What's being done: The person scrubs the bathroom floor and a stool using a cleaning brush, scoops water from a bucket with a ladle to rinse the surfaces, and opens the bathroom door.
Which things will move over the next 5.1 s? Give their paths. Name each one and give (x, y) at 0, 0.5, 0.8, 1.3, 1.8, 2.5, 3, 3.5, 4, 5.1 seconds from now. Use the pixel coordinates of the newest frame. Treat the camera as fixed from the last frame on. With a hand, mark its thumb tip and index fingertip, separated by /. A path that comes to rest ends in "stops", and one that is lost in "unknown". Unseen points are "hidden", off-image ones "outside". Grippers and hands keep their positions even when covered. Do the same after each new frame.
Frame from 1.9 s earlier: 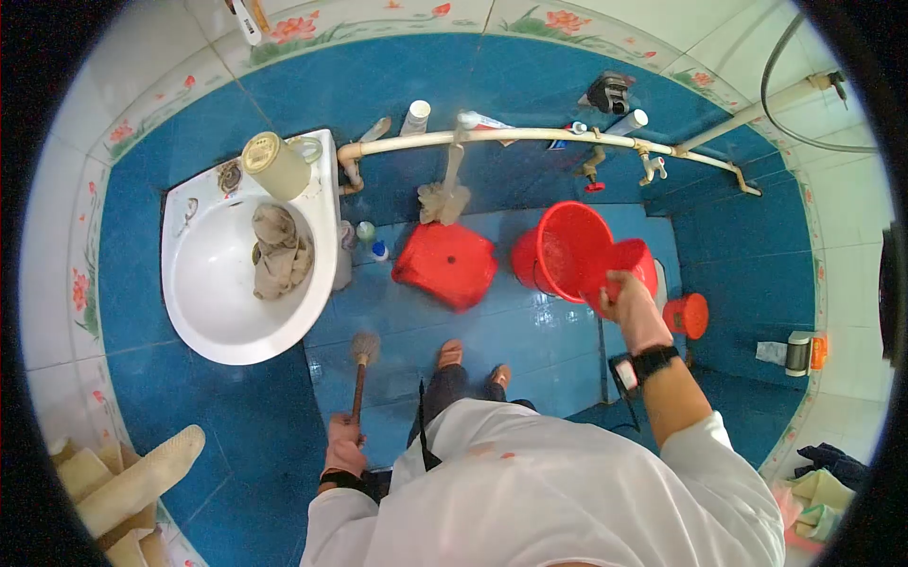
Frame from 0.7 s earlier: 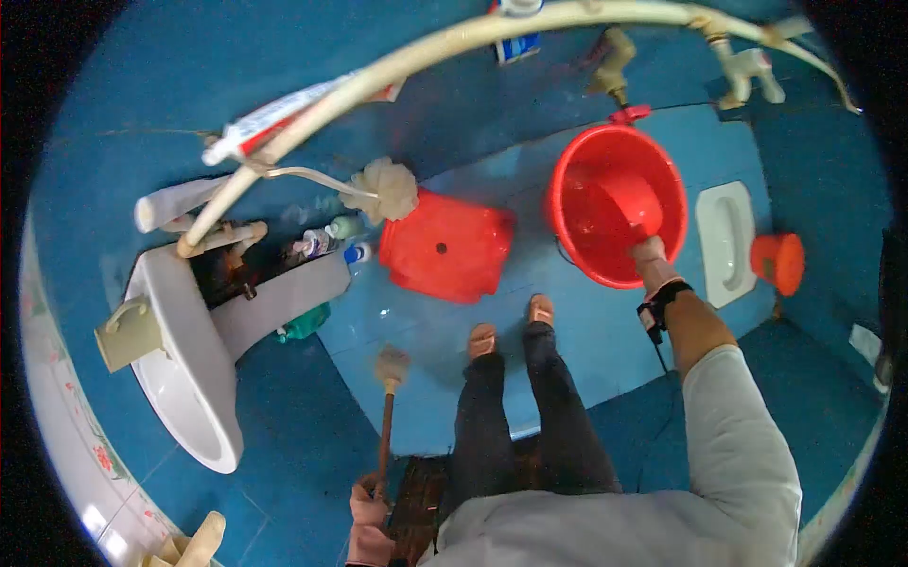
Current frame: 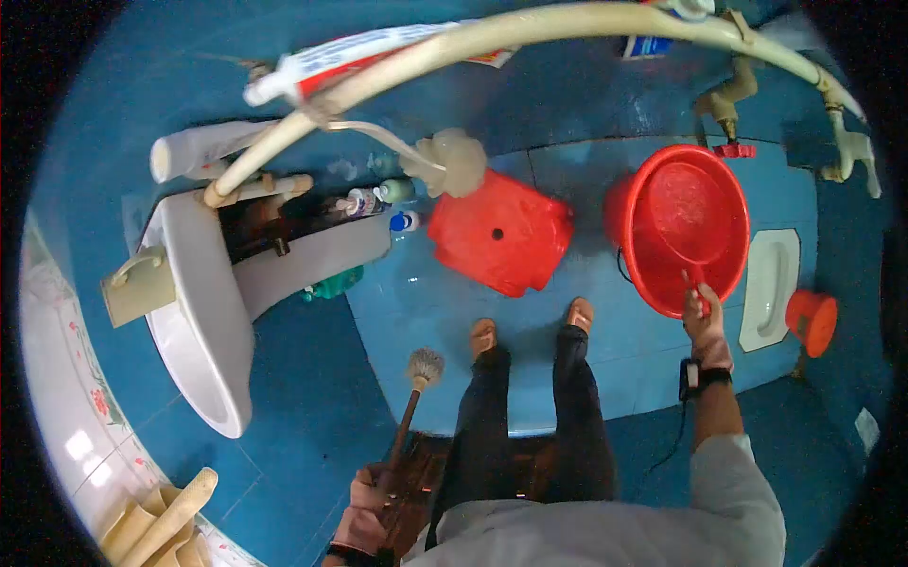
red plastic water ladle: (684, 213) (666, 307) (433, 269) (530, 354) (651, 382) (483, 264) (725, 315) (585, 227) (676, 248) (666, 233)
long-handled cleaning brush: (409, 414) (355, 412) (335, 414) (336, 416) (339, 418) (367, 455) (378, 459) (391, 461) (394, 450) (402, 447)
left hand: (388, 476)/(382, 468) (338, 462)/(338, 457) (324, 458)/(324, 456) (323, 455)/(326, 455) (327, 458)/(328, 455) (355, 499)/(353, 495) (369, 502)/(367, 498) (384, 508)/(379, 503) (382, 501)/(378, 496) (384, 499)/(380, 494)
right hand: (705, 286)/(693, 277) (625, 416)/(624, 406) (408, 393)/(414, 387) (520, 474)/(492, 463) (607, 468)/(604, 464) (494, 401)/(486, 389) (678, 385)/(681, 380) (564, 374)/(591, 352) (721, 259)/(735, 254) (677, 255)/(686, 229)

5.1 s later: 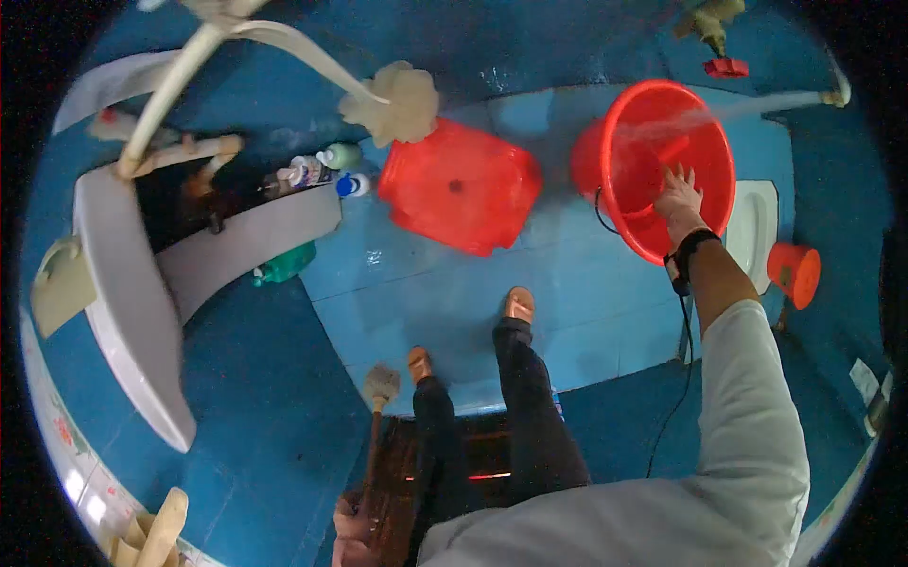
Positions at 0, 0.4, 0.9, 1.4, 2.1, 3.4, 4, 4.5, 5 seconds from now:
red plastic water ladle: (645, 167) (645, 167) (653, 193) (641, 155) (670, 199) (240, 433) (362, 490) (216, 442) (437, 468)
long-handled cleaning brush: (375, 437) (382, 410) (394, 399) (381, 401) (349, 424) (288, 450) (297, 461) (299, 469) (305, 457)
left hand: (364, 498)/(359, 493) (374, 473)/(369, 467) (385, 454)/(381, 449) (374, 464)/(368, 459) (349, 484)/(346, 480) (296, 488)/(295, 483) (305, 497)/(305, 490) (307, 506)/(307, 502) (309, 498)/(308, 492)
right hand: (660, 192)/(667, 165) (661, 164)/(649, 149) (673, 212)/(671, 206) (649, 189)/(654, 185) (679, 265)/(676, 259) (280, 468)/(290, 462) (363, 492)/(371, 485) (226, 463)/(235, 457) (420, 477)/(426, 472)

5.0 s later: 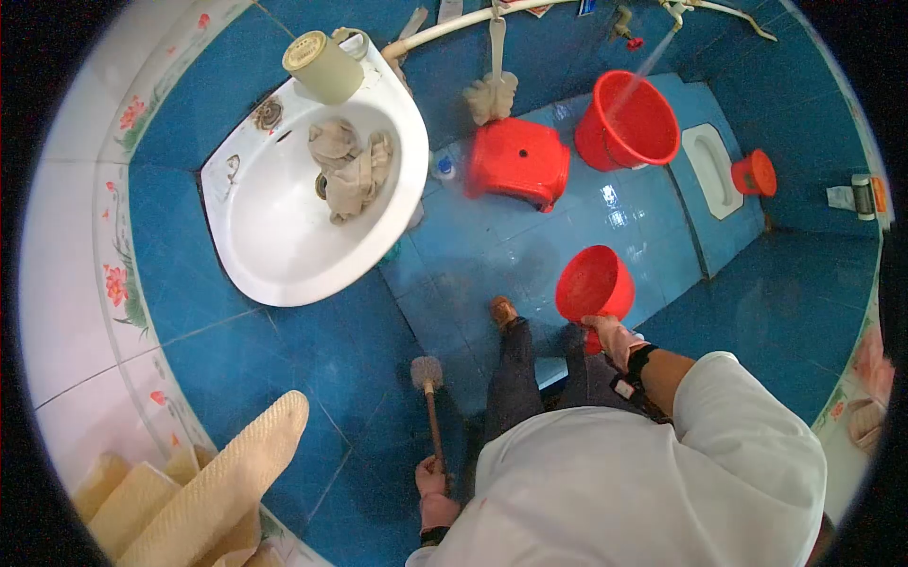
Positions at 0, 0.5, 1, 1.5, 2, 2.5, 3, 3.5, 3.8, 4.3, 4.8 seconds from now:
red plastic water ladle: (594, 286) (453, 239) (597, 225) (679, 128) (630, 122) (615, 126) (634, 125) (654, 179) (566, 243) (503, 233) (560, 258)
long-handled cleaning brush: (431, 408) (430, 406) (432, 386) (467, 307) (525, 224) (550, 195) (559, 180) (551, 171) (544, 170) stops
red plastic stool: (519, 162) (519, 162) (519, 162) (519, 162) (519, 162) (532, 146) (541, 131) stops
left hand: (440, 461)/(436, 457) (438, 455)/(432, 453) (431, 437)/(427, 434) (466, 365)/(461, 365) (529, 258)/(528, 263) (554, 225)/(553, 226) (558, 209)/(554, 208) (538, 199)/(536, 199) (526, 198)/(522, 198) (521, 194)/(518, 194) (520, 194)/(517, 193)
right hand: (580, 319)/(580, 322) (430, 283)/(427, 279) (602, 256)/(600, 260) (681, 163)/(683, 163) (648, 141)/(648, 136) (625, 142)/(623, 143) (666, 146)/(662, 152) (676, 223)/(668, 221) (590, 279)/(584, 280) (505, 255)/(501, 260) (557, 286)/(555, 289)

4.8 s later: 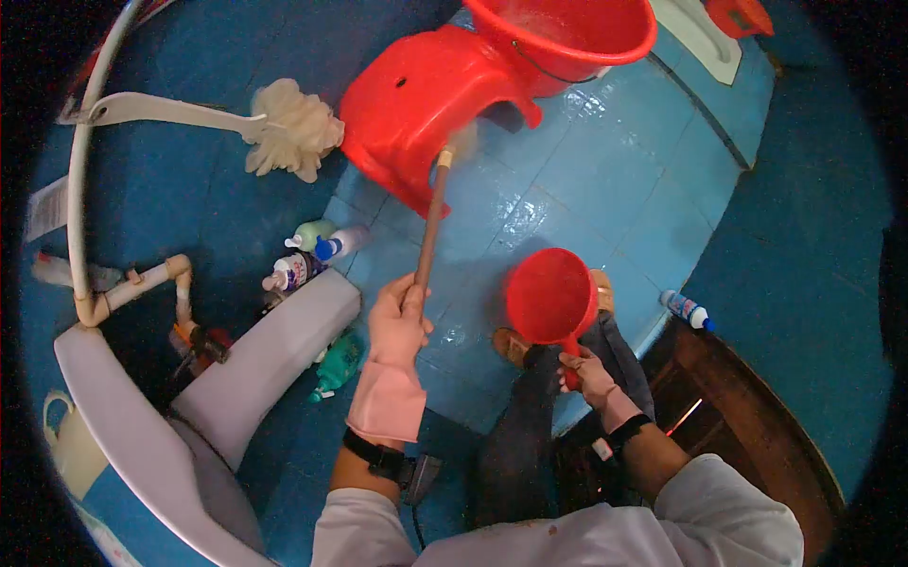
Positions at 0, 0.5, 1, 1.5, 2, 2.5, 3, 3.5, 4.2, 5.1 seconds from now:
red plastic water ladle: (550, 298) (503, 285) (590, 264) (490, 288) (575, 248) (591, 242) (691, 185) outside (535, 23) (697, 172)
long-handled cleaning brush: (436, 210) (436, 216) (431, 244) (432, 241) (433, 233) (435, 244) (445, 277) (427, 378) (482, 444) (436, 533)
red plastic stool: (426, 106) (429, 110) (423, 123) (425, 122) (426, 119) (431, 124) stops
left hand: (418, 289)/(417, 277) (418, 299)/(416, 291) (422, 310)/(422, 302) (422, 307)/(422, 300) (424, 304)/(420, 296) (424, 308)/(423, 300) (434, 346)/(440, 343) (432, 458)/(428, 448) (509, 512)/(506, 511) outside
right hand: (561, 354)/(562, 350) (494, 325)/(504, 326) (607, 320)/(611, 313) (485, 328)/(492, 325) (611, 309)/(605, 308) (595, 283)/(607, 273) (697, 267)/(700, 262) (673, 48)/(674, 42) (565, 38)/(563, 44) (835, 351)/(796, 316)

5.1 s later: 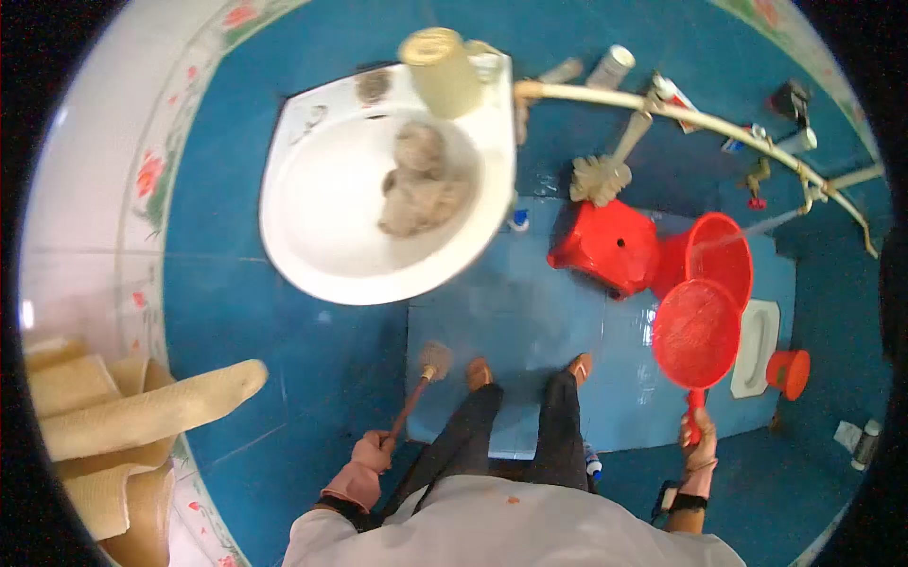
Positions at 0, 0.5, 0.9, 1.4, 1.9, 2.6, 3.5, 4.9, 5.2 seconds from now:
red plastic water ladle: (697, 336) (396, 310) (387, 318) (527, 418) (478, 379) (478, 363) (442, 322) (740, 301) (715, 278)
long-handled cleaning brush: (416, 393) (360, 408) (346, 426) (364, 451) (364, 446) (357, 438) (350, 434) (486, 361) (527, 363)
left hand: (392, 441)/(387, 437) (355, 460)/(352, 457) (348, 478)/(347, 473) (361, 489)/(361, 490) (358, 487)/(361, 488) (342, 477)/(345, 475) (330, 461)/(333, 458) (453, 419)/(443, 412) (501, 419)/(488, 412)
right hand: (702, 408)/(692, 400) (419, 323)/(421, 321) (424, 365)/(422, 366) (557, 472)/(553, 472) (462, 410)/(466, 397) (486, 422)/(485, 411) (374, 392)/(381, 375) (733, 335)/(731, 337) (729, 307)/(729, 305)

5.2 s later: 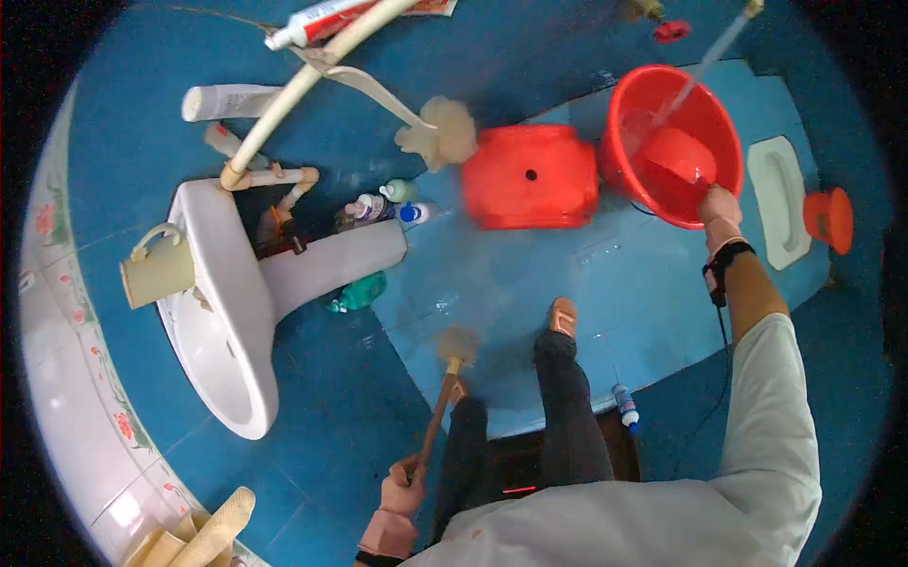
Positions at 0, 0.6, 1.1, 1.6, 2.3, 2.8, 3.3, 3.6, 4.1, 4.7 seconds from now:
red plastic water ladle: (675, 162) (651, 159) (693, 170) (538, 278) (288, 338) (463, 464) (466, 464) (357, 411) (334, 417) (469, 426)
long-handled cleaning brush: (443, 397) (442, 403) (402, 408) (360, 438) (336, 460) (343, 465) (350, 468) (349, 472) (344, 472) (341, 459)
left hand: (422, 469)/(413, 463) (426, 469)/(422, 463) (386, 482)/(383, 475) (356, 490)/(354, 482) (344, 501)/(344, 494) (347, 503)/(346, 496) (348, 503)/(348, 498) (343, 508)/(344, 504) (340, 507)/(340, 503) (338, 499)/(340, 497)
right hand: (711, 197)/(711, 192) (663, 181)/(661, 177) (716, 251)/(704, 244) (567, 402)/(568, 383) (328, 386)/(335, 383) (483, 521)/(485, 507) (476, 507)/(480, 502) (361, 444)/(368, 445) (362, 457)/(365, 455) (462, 444)/(467, 436)

